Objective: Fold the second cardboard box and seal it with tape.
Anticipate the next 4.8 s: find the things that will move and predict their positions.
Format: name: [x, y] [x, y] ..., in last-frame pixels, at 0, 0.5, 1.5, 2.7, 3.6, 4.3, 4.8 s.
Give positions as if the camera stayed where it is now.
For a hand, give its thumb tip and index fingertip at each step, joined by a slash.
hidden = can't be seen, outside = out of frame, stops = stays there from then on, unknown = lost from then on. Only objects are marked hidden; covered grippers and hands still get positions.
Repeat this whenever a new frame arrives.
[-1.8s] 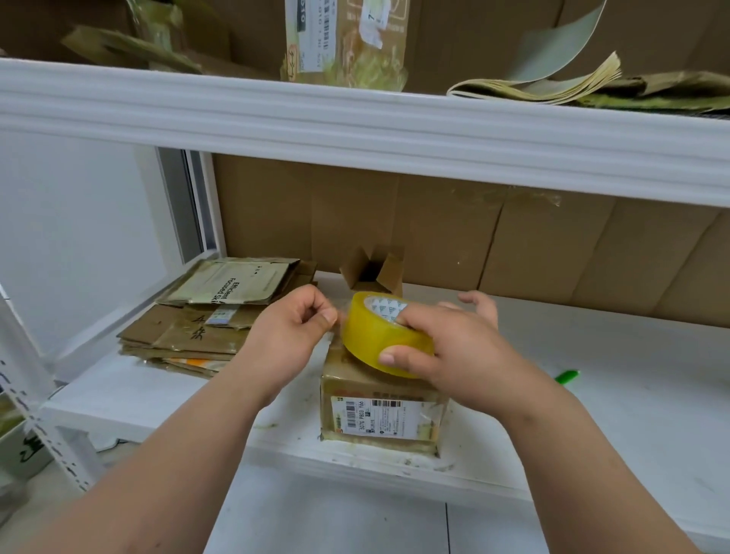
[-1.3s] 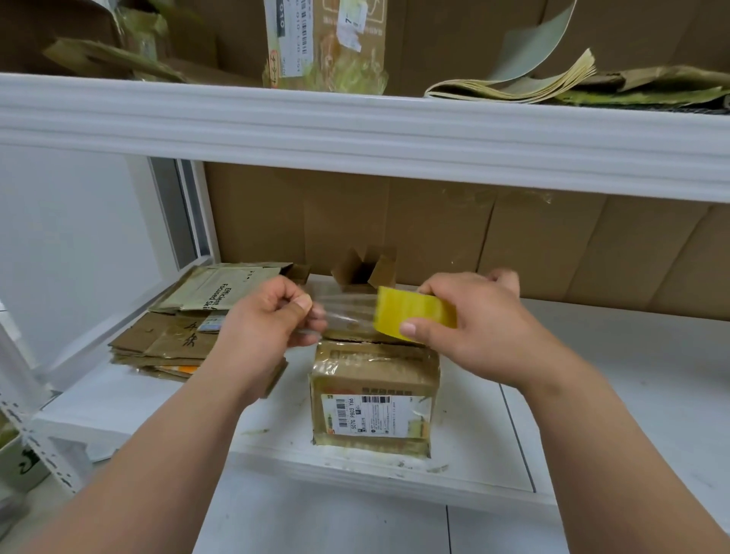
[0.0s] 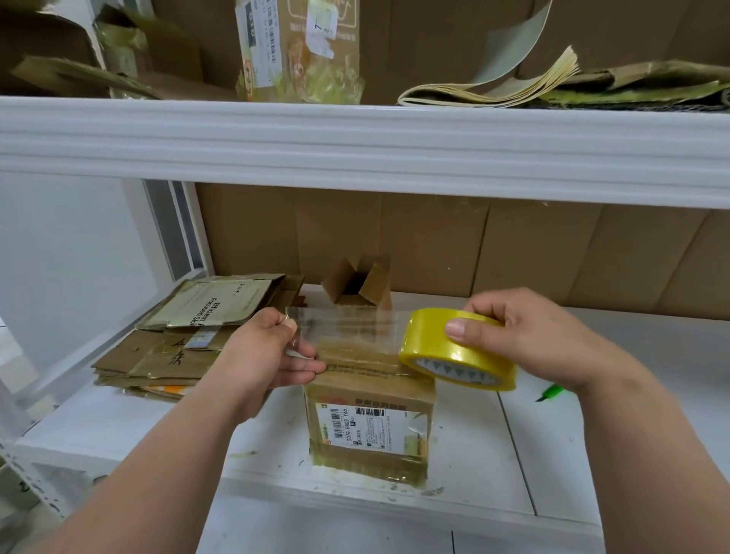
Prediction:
yellow tape roll: [456, 350] [476, 354] [490, 389] [469, 404] [453, 431] [445, 442] [481, 416]
cardboard box with white shipping label: [370, 412] [370, 412] [370, 412] [368, 401] [374, 383] [391, 368] [436, 359]
left hand: [290, 320]/[302, 334] [291, 328]/[302, 335] [287, 344]/[298, 347] [335, 347]/[316, 324] [346, 332]/[340, 317] [418, 382]/[419, 339] [454, 356]/[466, 338]
right hand: [434, 324]/[458, 343] [499, 330]/[486, 335] [464, 335]/[482, 359] [463, 361]/[466, 379] [464, 430]/[448, 407] [455, 464]/[439, 432] [487, 424]/[473, 397]

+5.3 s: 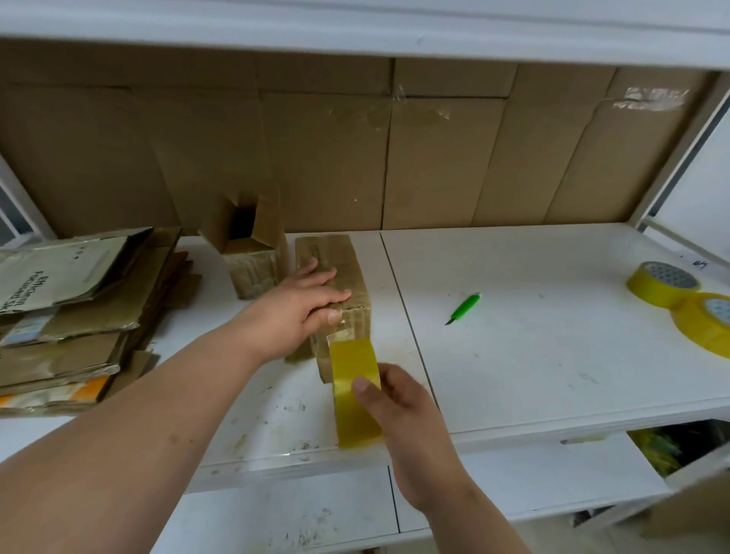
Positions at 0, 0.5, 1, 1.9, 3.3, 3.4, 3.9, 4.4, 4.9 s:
cardboard box with white shipping label: [334, 299] [337, 300] [338, 298] [356, 286] stops
green utility knife: [464, 308] [464, 308] [464, 308] [431, 326] [359, 327] [353, 325] [406, 331] [407, 346] hidden
left hand: [337, 311]/[350, 288] [339, 302]/[339, 276] [351, 327]/[334, 320] [330, 319]/[333, 336] [339, 327]/[348, 342] [344, 325]/[350, 338] [336, 324]/[344, 332] [349, 341]/[355, 345] [348, 331]/[346, 344]
right hand: [352, 377]/[346, 373] [357, 392]/[351, 374] [398, 376]/[385, 367] [439, 326]/[427, 324] [369, 320]/[353, 323] [365, 319]/[348, 323] [414, 326]/[399, 327] [416, 336]/[406, 319] [351, 311]/[357, 285]

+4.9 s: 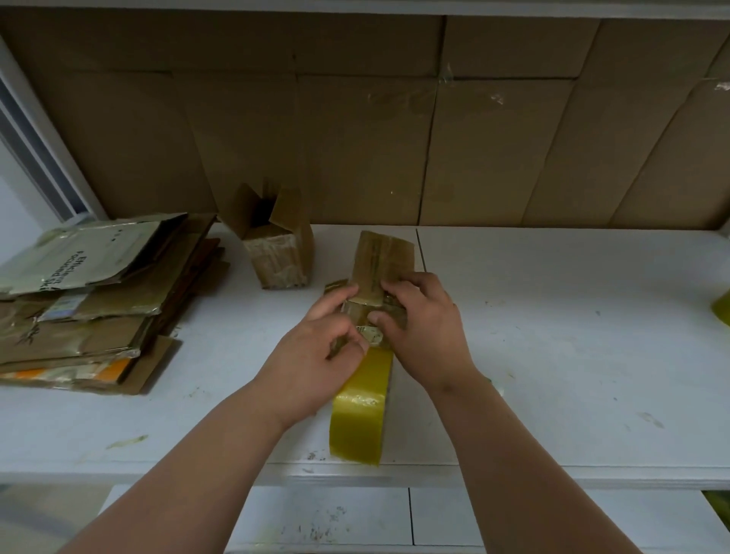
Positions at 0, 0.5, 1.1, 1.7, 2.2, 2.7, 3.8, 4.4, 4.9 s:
yellow tape roll: [360, 407] [355, 395] [369, 400] [365, 384] [447, 392] [485, 364] [500, 316] [473, 325] [442, 323]
cardboard box with white shipping label: [379, 290] [364, 294] [383, 300] stops
left hand: [365, 339]/[362, 353] [347, 333]/[344, 350] [360, 335]/[359, 343] [329, 312]/[331, 323] [367, 297]/[384, 310] [366, 283]/[361, 260] [340, 260]/[342, 261] [336, 286]/[335, 289] [321, 306]/[327, 302]
right hand: [371, 317]/[381, 287] [372, 316]/[369, 285] [379, 361]/[382, 397] [350, 395]/[364, 399] [434, 371]/[462, 401] [513, 372]/[488, 354] [499, 276]/[493, 299] [460, 289]/[459, 302] [429, 291]/[427, 299]

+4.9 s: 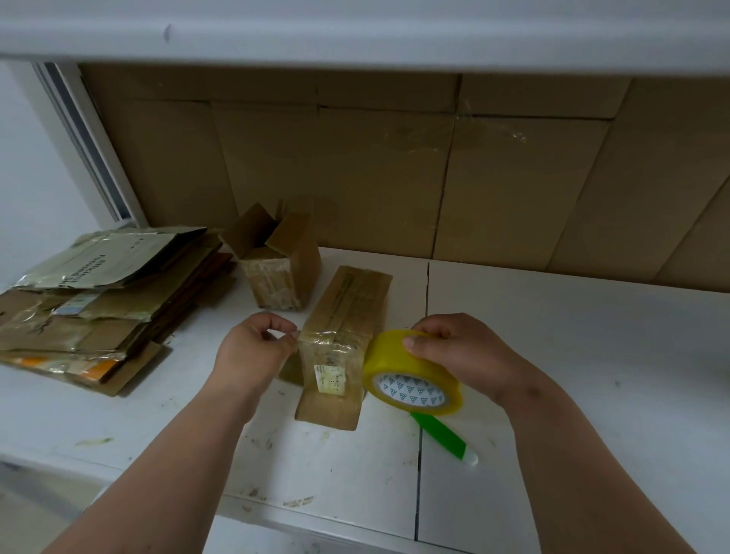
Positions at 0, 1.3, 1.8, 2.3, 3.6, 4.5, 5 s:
yellow tape roll: [412, 372] [378, 397] [387, 396] [394, 390] [360, 400] [358, 409] [357, 409]
cardboard box with white shipping label: [343, 340] [341, 338] [339, 336] [343, 335] [392, 322] [401, 322] [401, 322]
green utility knife: [441, 435] [441, 435] [441, 435] [441, 435] [441, 435] [434, 419] [430, 411]
left hand: [294, 336]/[300, 333] [315, 346]/[312, 329] [306, 340]/[312, 318] [309, 330]/[306, 330] [364, 316]/[359, 278] [358, 348]/[354, 347] [358, 348]/[361, 355]
right hand: [401, 336]/[400, 343] [340, 337]/[379, 338] [353, 337]/[378, 349] [349, 341]/[373, 345] [362, 412]/[355, 403] [364, 410]/[360, 414] [433, 405]/[437, 406]

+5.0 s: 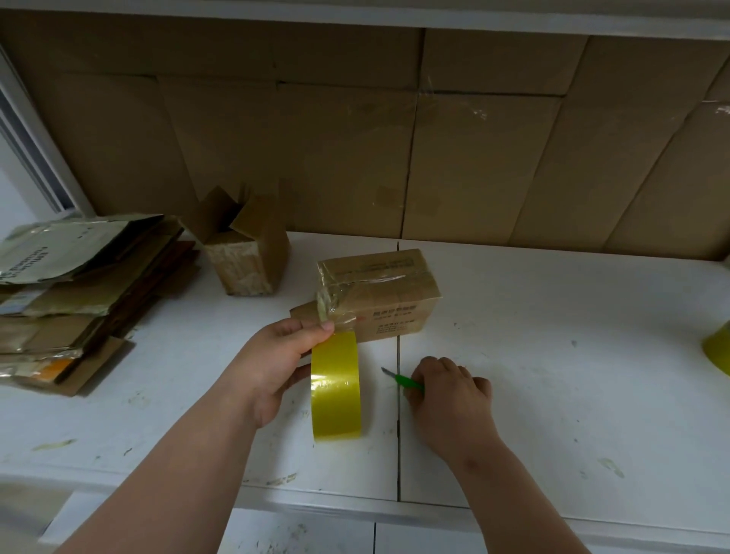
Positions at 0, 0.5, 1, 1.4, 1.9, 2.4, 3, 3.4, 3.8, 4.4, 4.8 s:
yellow tape roll: [335, 385] [332, 387] [343, 378] [342, 375] [342, 373] [341, 374] [340, 373] [341, 373] [341, 370] [338, 373] [344, 369]
cardboard box with white shipping label: [375, 297] [372, 288] [368, 283] [379, 278] [384, 272] [391, 272] stops
green utility knife: [406, 382] [377, 306] [384, 273] [393, 307] [369, 305] [357, 304] [400, 341] [389, 345] stops
left hand: [334, 326]/[336, 332] [337, 330]/[339, 334] [344, 331]/[343, 324] [341, 328]/[344, 325] [341, 325]/[346, 324] [340, 325]/[346, 325] [347, 323]/[349, 325] [346, 323]/[350, 324] [346, 295]/[346, 313] [352, 288]/[357, 255] [356, 296]/[363, 259]
right hand: [409, 376]/[412, 377] [377, 314]/[377, 301] [380, 278]/[380, 276] [380, 318]/[381, 311] [360, 311]/[358, 313] [365, 306]/[369, 321] [401, 356]/[396, 341] [360, 315]/[353, 321] [353, 316]/[354, 321] [369, 322]/[372, 323] [378, 322]/[377, 322]

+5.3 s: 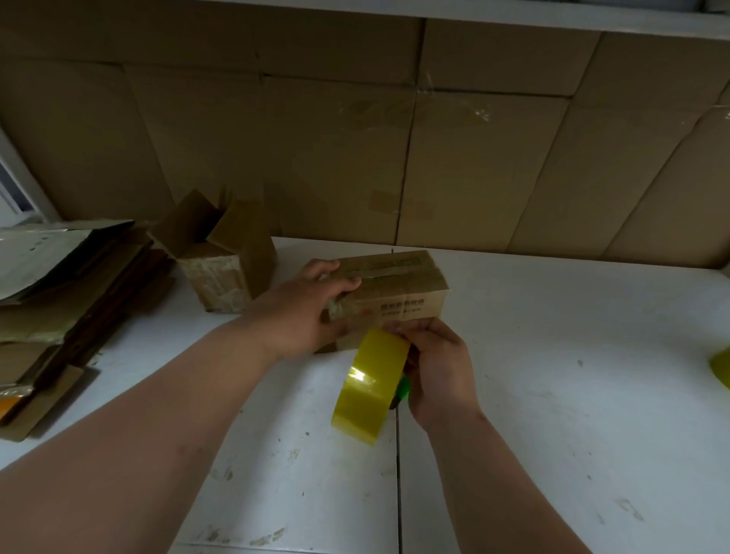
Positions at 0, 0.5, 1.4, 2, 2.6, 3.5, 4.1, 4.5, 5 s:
yellow tape roll: [371, 385] [410, 375] [398, 425] [399, 427] [363, 393] [461, 333] [452, 314] [441, 336] [444, 351]
cardboard box with white shipping label: [382, 298] [359, 300] [355, 318] [354, 324] stops
left hand: [353, 318]/[359, 275] [313, 297]/[328, 268] [377, 307]/[387, 288] [374, 347]/[359, 363] [279, 316]/[286, 333] [254, 303]/[261, 301] [265, 327]/[267, 326] [293, 337]/[295, 353] [311, 339]/[322, 324]
right hand: [395, 339]/[394, 329] [430, 325]/[439, 320] [400, 344]/[403, 349] [389, 345]/[381, 340] [404, 410]/[392, 404] [446, 298]/[446, 304] [412, 271]/[422, 283] [404, 298]/[413, 308] [415, 316]/[420, 328]

